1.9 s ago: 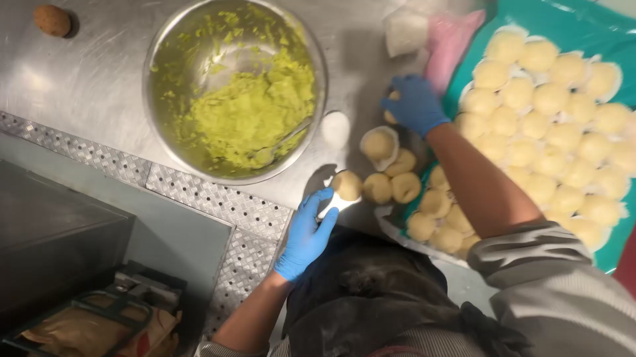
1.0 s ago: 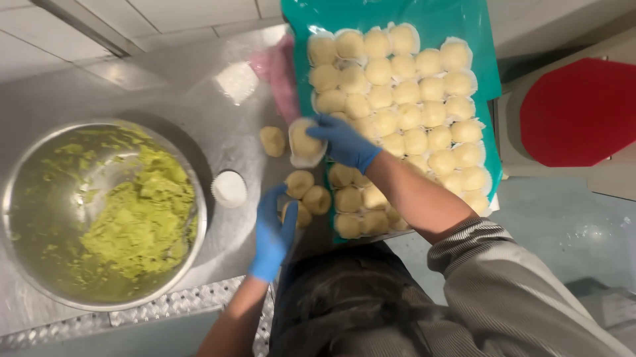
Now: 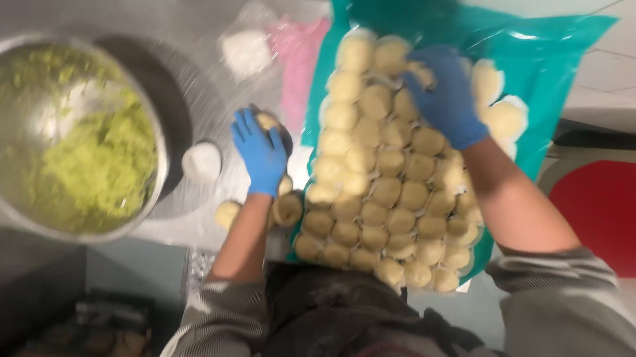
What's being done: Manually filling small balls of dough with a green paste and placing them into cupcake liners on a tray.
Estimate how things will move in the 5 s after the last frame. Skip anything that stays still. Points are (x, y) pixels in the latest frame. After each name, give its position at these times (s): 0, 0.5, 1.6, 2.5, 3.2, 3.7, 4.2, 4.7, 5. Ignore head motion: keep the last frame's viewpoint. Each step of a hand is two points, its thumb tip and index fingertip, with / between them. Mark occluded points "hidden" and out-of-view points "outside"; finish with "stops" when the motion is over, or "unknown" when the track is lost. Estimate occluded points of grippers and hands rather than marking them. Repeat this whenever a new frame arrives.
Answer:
pale dough ball: (264, 123) (269, 136) (159, 278) (140, 300) (111, 249) (129, 235) (135, 237) (136, 234) (141, 238)
metal spoon: (166, 188) (166, 188) (166, 188) (166, 188) (295, 194) (262, 219) (266, 212) (282, 187) (254, 218)
left hand: (276, 132)/(250, 111) (247, 157)/(229, 135) (92, 329)/(101, 311) (97, 328)/(94, 321) (72, 259)/(106, 237) (90, 236)/(116, 223) (93, 238)/(128, 223) (90, 238)/(127, 221) (97, 241)/(128, 220)
right hand: (407, 74)/(415, 54) (266, 146)/(265, 125) (180, 283)/(160, 276) (133, 307)/(133, 302) (276, 200)/(282, 185) (210, 259)/(220, 258) (199, 240)/(223, 249) (232, 194)/(233, 211) (223, 229)/(224, 247)

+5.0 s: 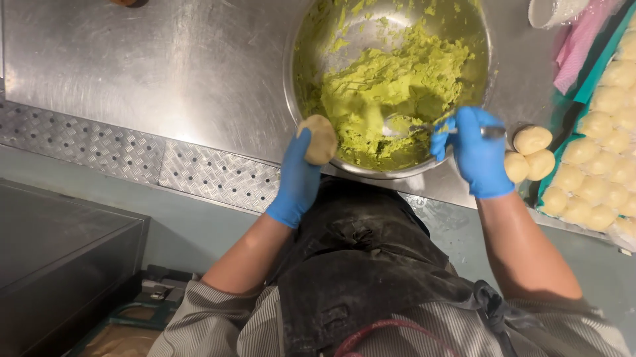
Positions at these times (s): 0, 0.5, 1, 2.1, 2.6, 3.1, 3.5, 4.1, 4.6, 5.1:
pale dough ball: (318, 139) (266, 136) (293, 151) (319, 152) (395, 185) (499, 176) (487, 183) (516, 208) (512, 166) (540, 189)
metal spoon: (429, 128) (354, 112) (372, 123) (432, 129) (323, 119) stops
left hand: (302, 125)/(311, 117) (241, 132)/(253, 120) (267, 144)/(285, 134) (317, 151)/(318, 129) (403, 194)/(422, 165) (528, 183)/(545, 177) (504, 190)/(504, 157) (534, 219)/(540, 195) (554, 172)/(551, 141) (557, 193)/(568, 140)
right hand: (449, 110)/(443, 132) (348, 123)/(357, 133) (357, 111)/(355, 130) (427, 125)/(432, 125) (433, 191)/(430, 176) (519, 203)/(517, 188) (514, 207)/(510, 206) (504, 230)/(522, 192) (533, 172)/(545, 161) (561, 189)/(572, 182)

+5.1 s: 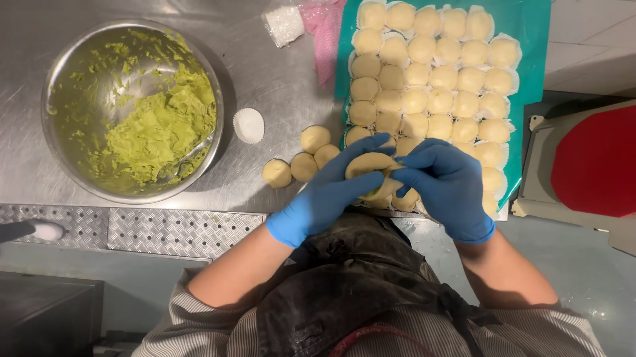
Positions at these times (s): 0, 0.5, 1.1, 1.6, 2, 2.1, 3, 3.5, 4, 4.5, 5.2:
pale dough ball: (375, 176) (397, 155) (393, 165) (385, 185) (377, 206) (380, 207) (475, 148) (421, 159) (367, 147) (401, 138) (458, 86)
short stack of white cupcake liners: (248, 126) (248, 126) (248, 126) (248, 126) (248, 126) (248, 126) (248, 126) (263, 115) (269, 116) stops
white cupcake liner: hidden hidden hidden hidden hidden hidden hidden hidden (353, 152) (378, 127) (450, 74)
left hand: (377, 177)/(380, 129) (392, 153)/(397, 129) (387, 165)/(402, 137) (369, 163)/(387, 138) (376, 182)/(395, 185) (381, 178)/(396, 181) (253, 131)/(248, 119) (280, 119)/(266, 124) (371, 184)/(355, 115) (369, 122)/(384, 103) (420, 72)/(441, 76)
right hand: (396, 173)/(403, 164) (412, 161)/(428, 156) (405, 171)/(417, 157) (395, 190)/(403, 175) (382, 226)/(386, 201) (378, 226)/(381, 189) (516, 124)/(476, 129) (436, 137)/(414, 137) (365, 137)/(377, 145) (416, 129)/(405, 105) (439, 98)/(459, 59)

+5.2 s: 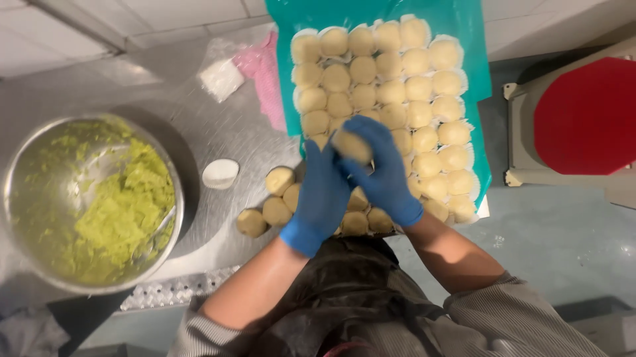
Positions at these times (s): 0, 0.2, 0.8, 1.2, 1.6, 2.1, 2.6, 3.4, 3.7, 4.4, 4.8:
pale dough ball: (352, 145) (434, 65) (451, 22) hidden hidden hidden (439, 81) (439, 81) (439, 81) hidden hidden
pale dough ball: (280, 180) (280, 180) (280, 180) (280, 180) (280, 180) (280, 180) (280, 180) (302, 201) (287, 224) (250, 251) (227, 265)
short stack of white cupcake liners: (221, 174) (221, 174) (221, 174) (275, 179) (274, 186) (223, 231) (268, 169) stops
white cupcake liner: (343, 134) (435, 72) hidden hidden hidden hidden hidden hidden hidden hidden hidden
white cupcake liner: hidden hidden hidden hidden hidden hidden (229, 212) (284, 225) stops
left hand: (311, 142)/(341, 133) (343, 158)/(351, 135) (220, 179)/(220, 172) (257, 184)/(254, 176) (209, 264)/(174, 247) (215, 242)/(193, 228) (199, 216)/(196, 208) (248, 258)/(240, 240) (208, 297)/(204, 253) (144, 325)/(136, 300) (112, 348)/(107, 328)
right hand: (340, 157)/(347, 119) (455, 49)/(440, 45) (459, 21)/(451, 3) (317, 116)/(309, 107) (266, 181)/(268, 176) (230, 214)/(246, 209) (243, 201)/(247, 192) (283, 222)/(283, 194) (254, 262)/(260, 239) (199, 307)/(186, 256) (167, 328)/(150, 302)

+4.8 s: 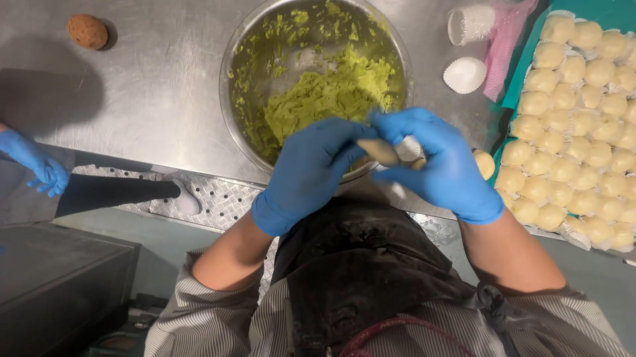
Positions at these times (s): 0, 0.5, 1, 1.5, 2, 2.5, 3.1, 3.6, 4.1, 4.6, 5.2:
pale dough ball: (383, 153) (353, 153) (254, 179) (250, 179) (258, 179) (259, 176) (260, 174) (320, 136) (314, 153) (385, 181) (448, 215)
metal spoon: hidden hidden (357, 146) (330, 162) (351, 143) (359, 117) (347, 144) (354, 144) (363, 138) (352, 162) (352, 162)
left hand: (368, 143)/(367, 125) (334, 179)/(316, 100) (218, 170)/(240, 159) (212, 171)/(233, 158) (219, 173)/(240, 160) (224, 174)/(251, 158) (226, 166)/(246, 152) (302, 127)/(307, 110) (304, 144)/(311, 126) (386, 173)/(401, 150) (483, 218)/(494, 192)
right hand: (378, 162)/(386, 126) (357, 139)/(354, 132) (370, 145)/(378, 146) (336, 146)/(342, 154) (375, 136)/(375, 133) (360, 106)/(371, 109) (358, 146)/(351, 144) (373, 169)/(352, 145) (387, 145)/(382, 145) (423, 183)/(423, 180) (489, 209)/(501, 195)

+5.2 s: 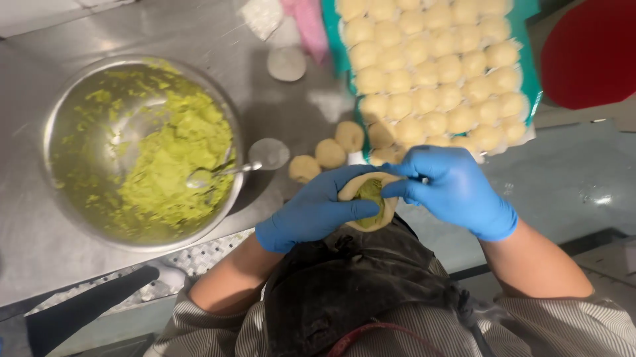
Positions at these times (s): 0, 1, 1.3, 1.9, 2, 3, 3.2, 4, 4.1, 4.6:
pale dough ball: (369, 201) (397, 218) (404, 194) (399, 186) (403, 189) (417, 191) (425, 213) (408, 231) (410, 221) (458, 173)
left hand: (374, 208)/(383, 172) (406, 216)/(417, 189) (401, 192)/(415, 168) (415, 186)/(414, 150) (414, 191)/(417, 156) (414, 196)/(419, 154) (415, 208)/(433, 171) (379, 151)/(470, 166) (372, 149)/(459, 155) (372, 107)/(377, 118)
right hand: (385, 191)/(388, 175) (413, 220)/(409, 203) (421, 189)/(438, 191) (416, 188)/(440, 188) (413, 200)/(439, 194) (433, 196)/(444, 185) (422, 221)/(436, 205) (405, 240)/(418, 230) (410, 241)/(426, 225) (477, 170)/(463, 152)

